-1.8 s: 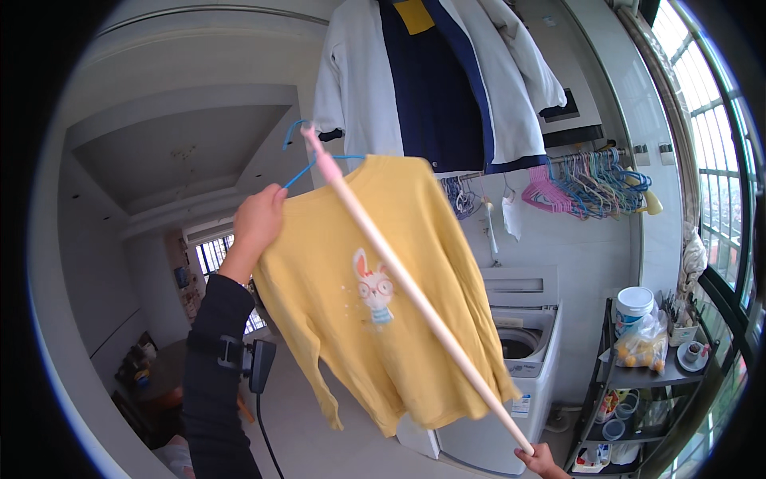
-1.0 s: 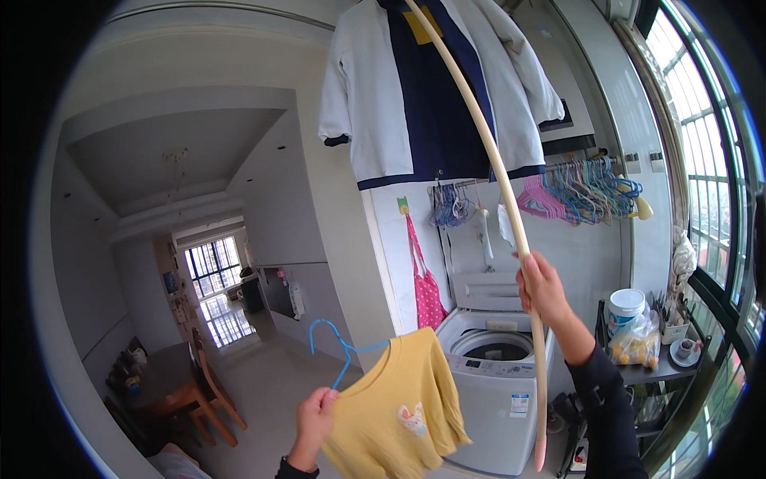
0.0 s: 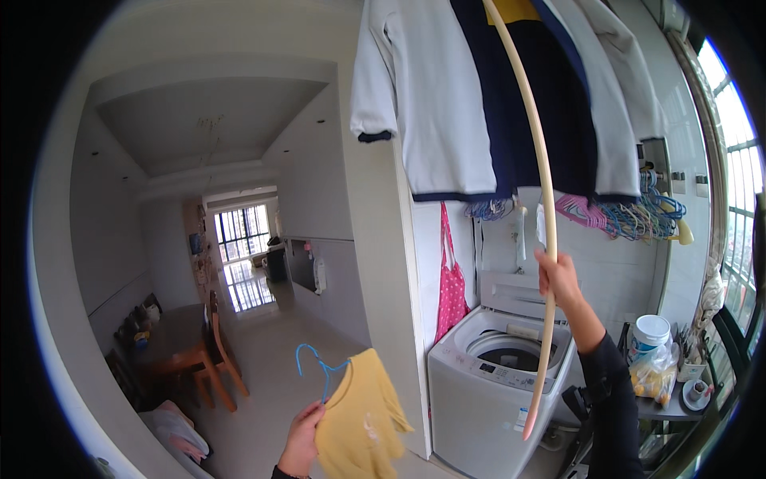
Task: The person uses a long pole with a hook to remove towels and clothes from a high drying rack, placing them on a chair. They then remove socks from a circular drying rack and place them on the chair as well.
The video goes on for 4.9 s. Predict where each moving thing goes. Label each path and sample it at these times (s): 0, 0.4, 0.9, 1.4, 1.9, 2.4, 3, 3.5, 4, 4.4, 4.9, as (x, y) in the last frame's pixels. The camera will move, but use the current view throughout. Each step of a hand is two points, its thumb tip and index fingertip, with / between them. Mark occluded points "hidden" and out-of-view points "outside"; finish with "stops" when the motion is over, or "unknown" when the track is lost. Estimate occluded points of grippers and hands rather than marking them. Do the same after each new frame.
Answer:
long pole with pink hook: (547, 192) (500, 236) (373, 278) (320, 282) (255, 297) (219, 300) (222, 287) (194, 311) (162, 320) (146, 319) (147, 320)
yellow shirt on blue hanger: (359, 419) (311, 428) (251, 429) (244, 418) (224, 416) (193, 404) (176, 388) (132, 374) (146, 328) stops
white and navy jacket on green hanger: (509, 102) (484, 249) (348, 289) (268, 296) (221, 303) (190, 313) (183, 308) (163, 321) (127, 327) (117, 317) (127, 313)
left hand: (322, 407)/(328, 401) (281, 409)/(282, 402) (232, 400)/(229, 392) (233, 378)/(230, 377) (219, 407)/(208, 406) (178, 400)/(174, 408) (164, 388)/(155, 388) (111, 375)/(106, 377) (133, 357)/(126, 355) (96, 349)/(89, 355) (108, 330)/(110, 329)
right hand: (536, 250)/(536, 257) (486, 354)/(483, 349) (364, 385)/(369, 394) (301, 380)/(301, 374) (253, 354)/(258, 357) (225, 349)/(232, 353) (223, 335)/(226, 335) (203, 348)/(206, 348) (180, 352)/(186, 353) (169, 346)/(175, 348) (172, 344)/(177, 347)

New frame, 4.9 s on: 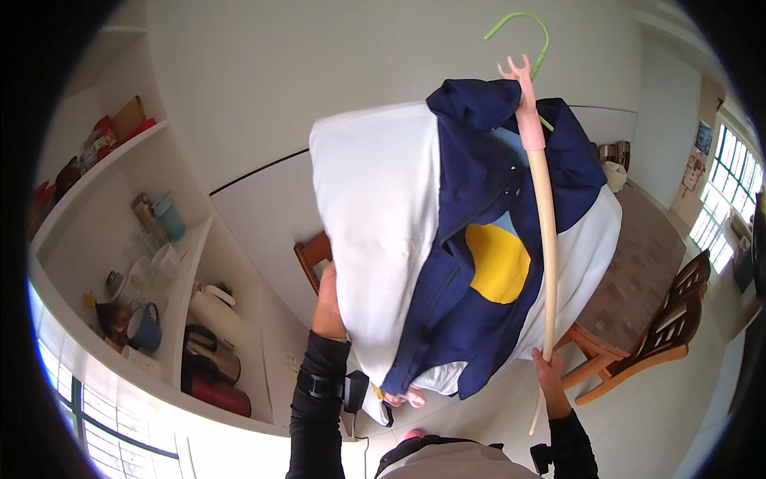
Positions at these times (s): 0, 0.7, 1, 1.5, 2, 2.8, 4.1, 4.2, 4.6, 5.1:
long pole with pink hook: (549, 245) (579, 258) (559, 256) (508, 272) (488, 316) (546, 245) hidden hidden hidden hidden
white and navy jacket on green hanger: (461, 239) (494, 246) (493, 253) (476, 288) (424, 305) (412, 322) hidden hidden hidden hidden
left hand: (339, 247)/(367, 240) (390, 281)/(401, 273) (380, 284)/(391, 281) (377, 238)/(357, 241) (363, 260)/(350, 266) (364, 300)/(357, 290) unknown
right hand: (533, 350)/(537, 363) (545, 359)/(547, 372) (545, 358)/(549, 371) (532, 370)/(535, 378) (525, 388)/(532, 393) (511, 332)/(519, 343) outside outside unknown

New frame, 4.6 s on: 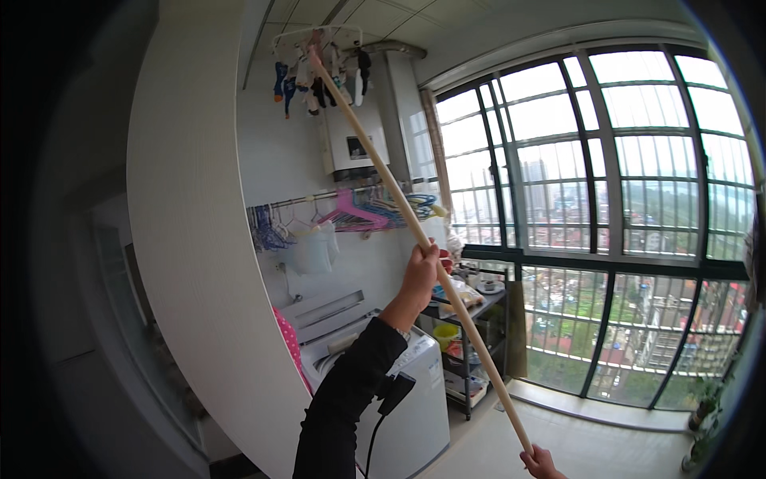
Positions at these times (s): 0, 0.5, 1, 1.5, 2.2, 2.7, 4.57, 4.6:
long pole with pink hook: (433, 261) (393, 217) (380, 206) (378, 204) (391, 206) (392, 257) (379, 411) (380, 411)
white and pink clip drying rack: (317, 43) (317, 43) (317, 43) (340, 78) (372, 76) (375, 85) (398, 377) (397, 376)
white dotted insole: (359, 84) (359, 84) (359, 84) (354, 84) (392, 88) (397, 127) hidden hidden
left hand: (435, 245)/(436, 241) (394, 211)/(399, 211) (378, 197)/(382, 194) (373, 186)/(378, 183) (398, 199)/(400, 206) (405, 214)/(408, 225) (417, 341)/(397, 357) (417, 344)/(400, 361)
right hand: (520, 453)/(523, 454) (446, 360)/(451, 362) (421, 328)/(427, 329) (411, 318)/(416, 317) (419, 334)/(424, 334) (438, 378)/(440, 373) (448, 423)/(440, 420) (449, 422)/(441, 419)

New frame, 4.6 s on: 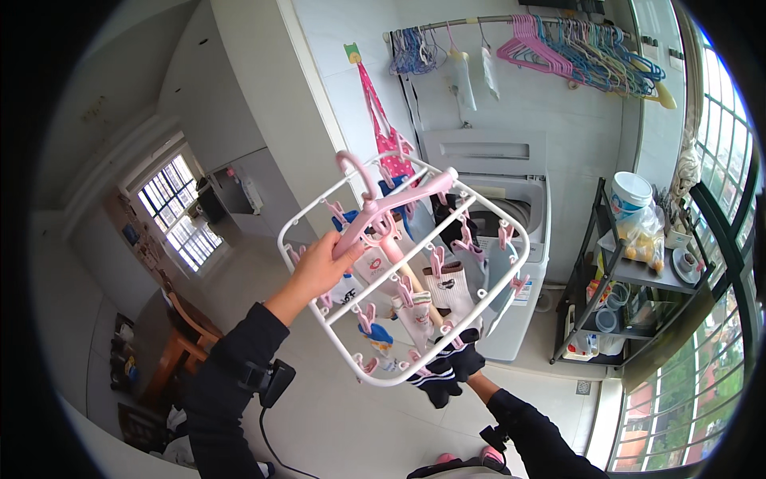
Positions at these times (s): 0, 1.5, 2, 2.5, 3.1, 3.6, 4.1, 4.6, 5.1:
long pole with pink hook: (409, 278) (442, 311) (445, 266) (472, 253) (463, 250) (461, 263) (466, 259) (473, 277) (473, 280)
white and pink clip drying rack: (403, 261) (436, 258) (457, 251) (481, 246) (471, 239) (465, 240) (473, 239) stops
bunch of cream, brown and blue socks: (448, 291) (473, 291) (509, 301) (515, 288) (519, 287) (506, 281) (515, 298) stops
light blue insole: hidden (539, 256) (561, 300) (600, 273) (579, 277) (581, 276) (588, 283) stops
left hand: (361, 247)/(345, 249) (400, 197)/(391, 195) (443, 193)/(425, 194) (478, 185)/(459, 182) (473, 184)/(454, 183) (465, 186)/(448, 186) (474, 185)/(454, 183) stops
right hand: (452, 347)/(451, 338) (439, 336)/(449, 318) (467, 350)/(469, 330) (507, 289)/(515, 263) (523, 282)/(508, 289) (504, 297)/(498, 308) (462, 322)/(458, 309) (456, 350)/(453, 338) (454, 370)/(449, 357)

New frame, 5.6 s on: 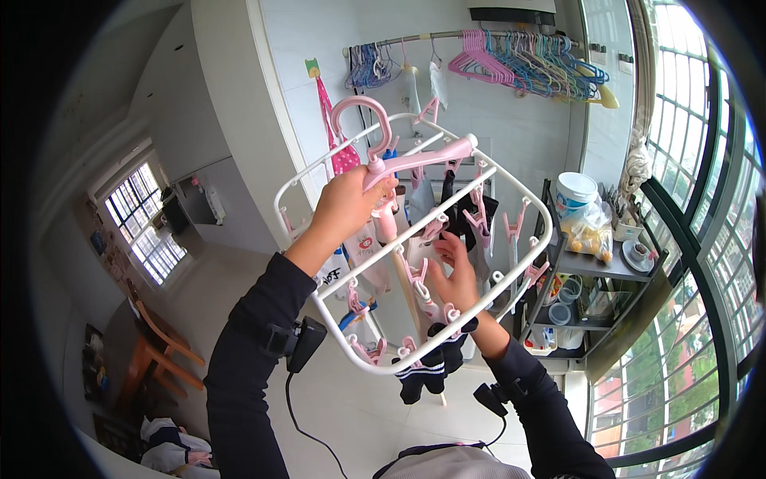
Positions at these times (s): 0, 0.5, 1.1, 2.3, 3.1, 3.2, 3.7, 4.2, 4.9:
long pole with pink hook: (405, 281) (395, 263) (394, 242) (409, 276) (415, 259) (415, 260) (410, 269) (418, 243) (428, 241)
white and pink clip drying rack: (413, 231) (406, 231) (418, 232) (412, 232) (429, 234) (430, 235) (416, 228) (425, 215) (438, 206)
bunch of cream, brown and blue socks: (425, 249) (432, 277) (409, 215) (421, 321) (385, 251) (386, 256) (474, 389) (438, 368) (443, 313)
light blue insole: (513, 257) hidden hidden (512, 309) (539, 286) (541, 275) (520, 269) (478, 251) (529, 217)
left hand: (392, 182)/(380, 182) (391, 185)/(375, 181) (395, 186)/(382, 180) (406, 174)/(393, 174) (419, 176)/(401, 176) (419, 176)/(401, 176) (404, 165)/(385, 177) (409, 157)/(394, 161) (423, 158)/(406, 159)
right hand: (423, 265)/(447, 235) (435, 286)/(441, 281) (393, 216)/(394, 204) (436, 324)/(418, 314) (365, 234)/(371, 216) (367, 247)/(367, 236) (464, 360)/(466, 346) (432, 382)/(435, 357) (429, 313)/(434, 293)

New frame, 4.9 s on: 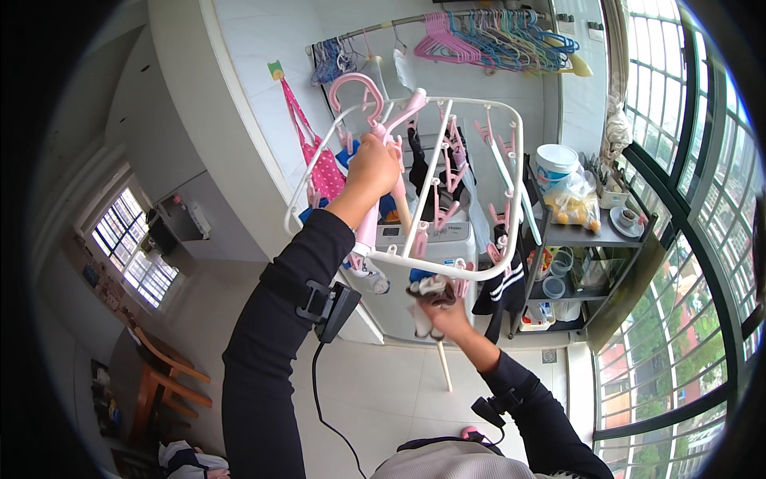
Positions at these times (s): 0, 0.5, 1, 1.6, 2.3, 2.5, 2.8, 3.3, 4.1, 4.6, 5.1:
long pole with pink hook: (407, 228) (405, 219) (404, 229) (408, 259) (396, 274) (389, 275) (381, 253) (402, 232) (406, 229) stops
white and pink clip drying rack: (413, 192) (414, 187) (413, 188) (406, 174) (383, 180) (376, 184) (364, 182) (384, 181) (392, 180) (385, 183) (381, 182)
bunch of cream, brown and blue socks: (431, 299) (384, 292) (380, 302) (402, 320) (439, 357) (507, 351) (581, 247) (558, 224) (550, 174) stops
light blue insole: (509, 192) (484, 178) (490, 163) (462, 126) (448, 167) (426, 159) (418, 161) (431, 142) (449, 149) (454, 163) (477, 191)
white dotted insole: hidden hidden hidden hidden (477, 175) (459, 171) (445, 184) (461, 159) (474, 164) (465, 177) (481, 190)
left hand: (392, 145)/(375, 148) (389, 148)/(371, 149) (383, 149)/(363, 152) (372, 142)/(357, 149) (355, 148)/(338, 150) (336, 151)/(325, 157) (325, 154)/(320, 159) (337, 155)/(332, 155) (352, 143)/(343, 146) (353, 139)/(345, 148) (363, 139)/(350, 143)
right hand: (416, 302)/(420, 281) (369, 281)/(356, 255) (364, 284)/(359, 272) (388, 295)/(385, 284) (437, 361)/(433, 353) (502, 339)/(495, 329) (572, 219)/(572, 215) (539, 197)/(552, 193) (495, 181)/(484, 147) (455, 183)/(451, 176) (473, 203)/(470, 197)

